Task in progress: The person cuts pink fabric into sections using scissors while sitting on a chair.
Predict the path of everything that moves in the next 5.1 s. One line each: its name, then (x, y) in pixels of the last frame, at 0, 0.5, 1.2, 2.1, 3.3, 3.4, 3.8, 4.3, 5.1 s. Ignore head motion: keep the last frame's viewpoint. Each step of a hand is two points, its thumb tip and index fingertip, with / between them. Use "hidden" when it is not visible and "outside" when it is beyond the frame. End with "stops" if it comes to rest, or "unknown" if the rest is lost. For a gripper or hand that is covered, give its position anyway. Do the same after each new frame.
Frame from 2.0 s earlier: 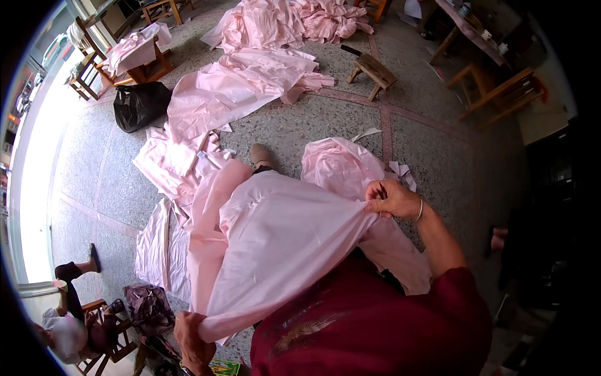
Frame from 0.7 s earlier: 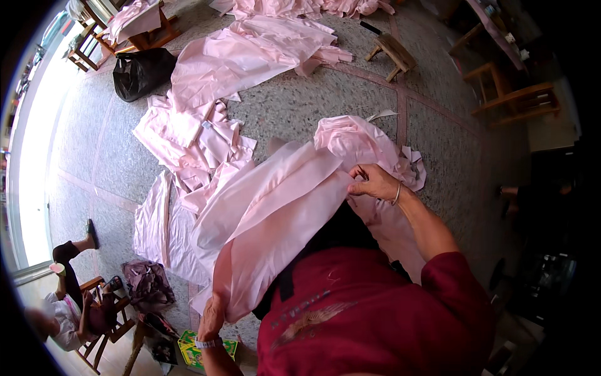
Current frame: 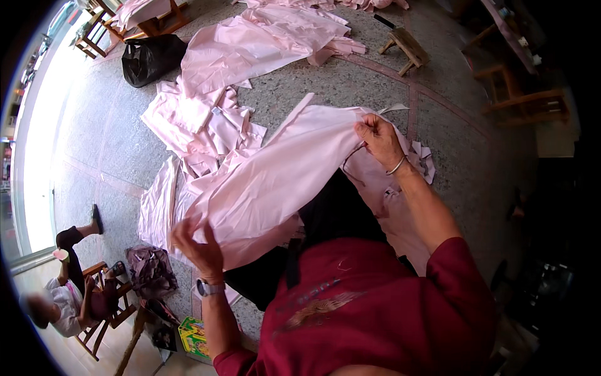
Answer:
pink fabric garment: (263, 188) (256, 181) (270, 191) (269, 187) (240, 194) (245, 191) (243, 191) (272, 188) (242, 282)
small dark thread snips: hidden hidden (362, 147) (357, 122) (327, 92) (332, 93) (336, 93) (335, 95) (347, 194)
left hand: (215, 222)/(198, 214) (255, 206)/(257, 199) (276, 221)/(264, 210) (291, 219)/(288, 214) (255, 214)/(247, 213) (254, 215)/(248, 214) (249, 213)/(243, 212) (226, 210)/(225, 205) (187, 318)/(187, 325)
right hand: (358, 124)/(365, 135) (355, 100)/(357, 111) (350, 157)/(350, 144) (346, 121)/(342, 125) (313, 117)/(303, 103) (321, 117)/(311, 108) (316, 112)/(312, 110) (318, 96)/(322, 91) (316, 209)/(318, 198)

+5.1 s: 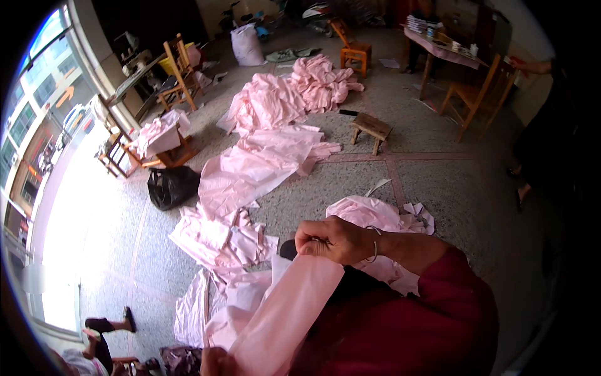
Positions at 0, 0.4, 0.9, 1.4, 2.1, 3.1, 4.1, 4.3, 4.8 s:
pink fabric garment: (268, 310) (275, 304) (273, 290) (272, 288) stops
small dark thread snips: (319, 241) (322, 241) (325, 241) (320, 266) stops
left hand: (225, 353)/(225, 359) (261, 331)/(245, 317) (310, 270)/(314, 269) (306, 269)/(316, 269) stops
right hand: (303, 252)/(304, 247) (311, 262)/(312, 260) (321, 248)/(321, 243) (324, 270)/(324, 271) (325, 270)/(329, 273) stops

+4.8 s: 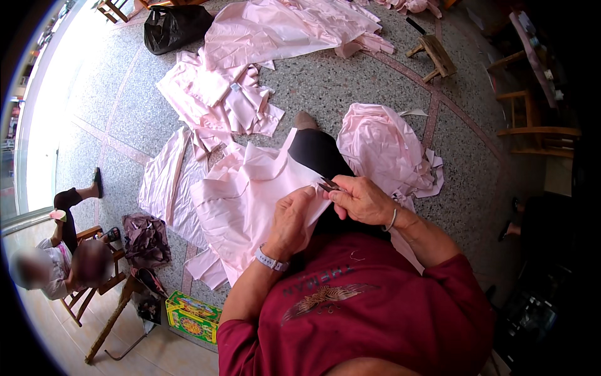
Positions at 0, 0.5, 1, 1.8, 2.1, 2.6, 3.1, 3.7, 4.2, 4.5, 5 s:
small dark thread snips: (330, 185) (340, 171) (338, 171) (331, 187) (329, 186) (327, 181) (347, 157) (334, 165) (339, 158) (323, 195) (319, 201)
left hand: (309, 190)/(323, 195) (309, 192)/(323, 193) (311, 192)/(323, 193) (311, 194)/(323, 193) (310, 192)/(325, 193) (309, 190)/(327, 196) (309, 190)/(322, 188) (313, 193)/(323, 191) (310, 203)/(311, 207) (301, 199)/(306, 204) (298, 197)/(305, 201)
right hand: (331, 194)/(339, 202) (328, 186)/(330, 174) (338, 178)/(338, 184) (334, 193)/(337, 201) (331, 191)/(337, 198) (326, 188)/(332, 198) (334, 169)/(337, 168) (324, 176)/(324, 175) (330, 166)/(335, 165) (328, 203)/(325, 204) (322, 207)/(328, 214)

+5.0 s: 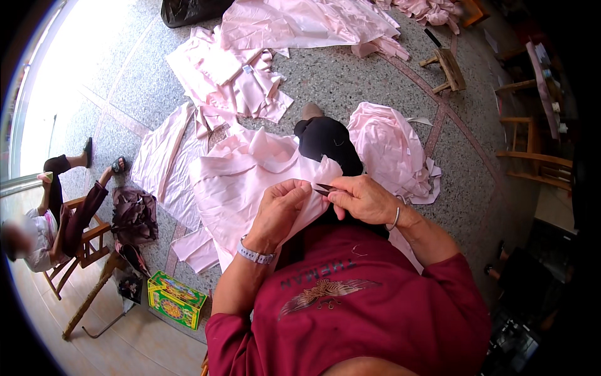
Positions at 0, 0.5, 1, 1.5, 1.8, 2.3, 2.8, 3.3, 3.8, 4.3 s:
pink fabric garment: (246, 183) (245, 182) (246, 182) (244, 184) (241, 184) (241, 185) (239, 185) (237, 185) (221, 206) (225, 199)
small dark thread snips: (327, 190) (324, 192) (322, 196) (346, 183) (325, 185) (332, 161) (319, 186) (308, 207) (309, 193) (311, 177)
left hand: (306, 183)/(313, 188) (308, 187)/(315, 190) (314, 194)/(315, 197) (303, 187)/(304, 191) (297, 184)/(300, 188) (312, 197)/(308, 196) (305, 204)/(297, 206) (293, 207)/(290, 207) (305, 213)/(300, 210) (299, 201)/(303, 197)
right hand: (330, 196)/(334, 204) (328, 197)/(330, 207) (327, 204)/(330, 213) (325, 206)/(336, 185) (317, 191)/(321, 189) (318, 171)/(321, 174) (340, 163)/(333, 159) (309, 217)/(300, 209) (347, 195)/(337, 198) (299, 172)/(293, 174)

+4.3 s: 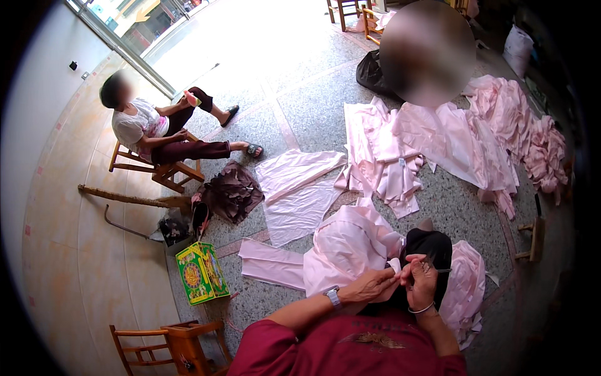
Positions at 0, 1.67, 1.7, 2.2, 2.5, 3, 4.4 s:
pink fabric garment: (349, 244) (371, 255) (373, 255) (381, 249) (382, 247) (391, 246) (395, 256)
small dark thread snips: (419, 268) (450, 251) (452, 251) (454, 258) (455, 261) (495, 247) (415, 282)
left hand: (395, 280)/(397, 280) (344, 296)/(337, 276) (344, 296)/(338, 277) (381, 283)/(380, 261) (374, 270)/(383, 260) (381, 260)/(381, 262) (395, 270)/(395, 280)
right hand: (415, 260)/(408, 259) (435, 254)/(438, 254) (436, 255)/(439, 254) (438, 260)/(441, 259) (439, 261)/(442, 259) (482, 245)/(482, 247) (416, 287)/(411, 292)

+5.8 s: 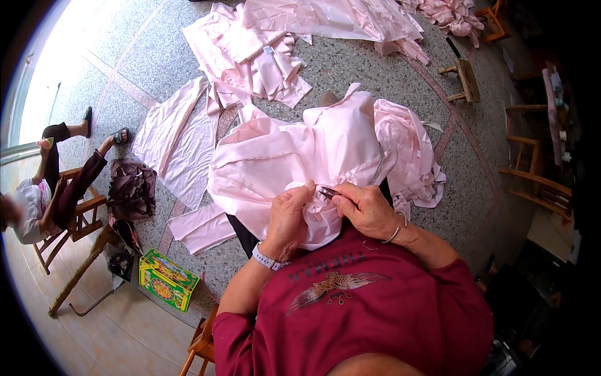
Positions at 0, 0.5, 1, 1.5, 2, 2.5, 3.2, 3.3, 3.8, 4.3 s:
small dark thread snips: (330, 193) (329, 191) (328, 191) (327, 186) (339, 189) (359, 166) (336, 185) (334, 188) stops
right hand: (338, 199)/(338, 199) (336, 198)/(339, 198) (333, 199)/(333, 194) (332, 192)/(335, 192) (344, 193)/(344, 200) (354, 174)/(359, 172) (341, 193)/(338, 197) (337, 194)/(335, 198) (340, 198)/(332, 196) (337, 197)/(330, 198)

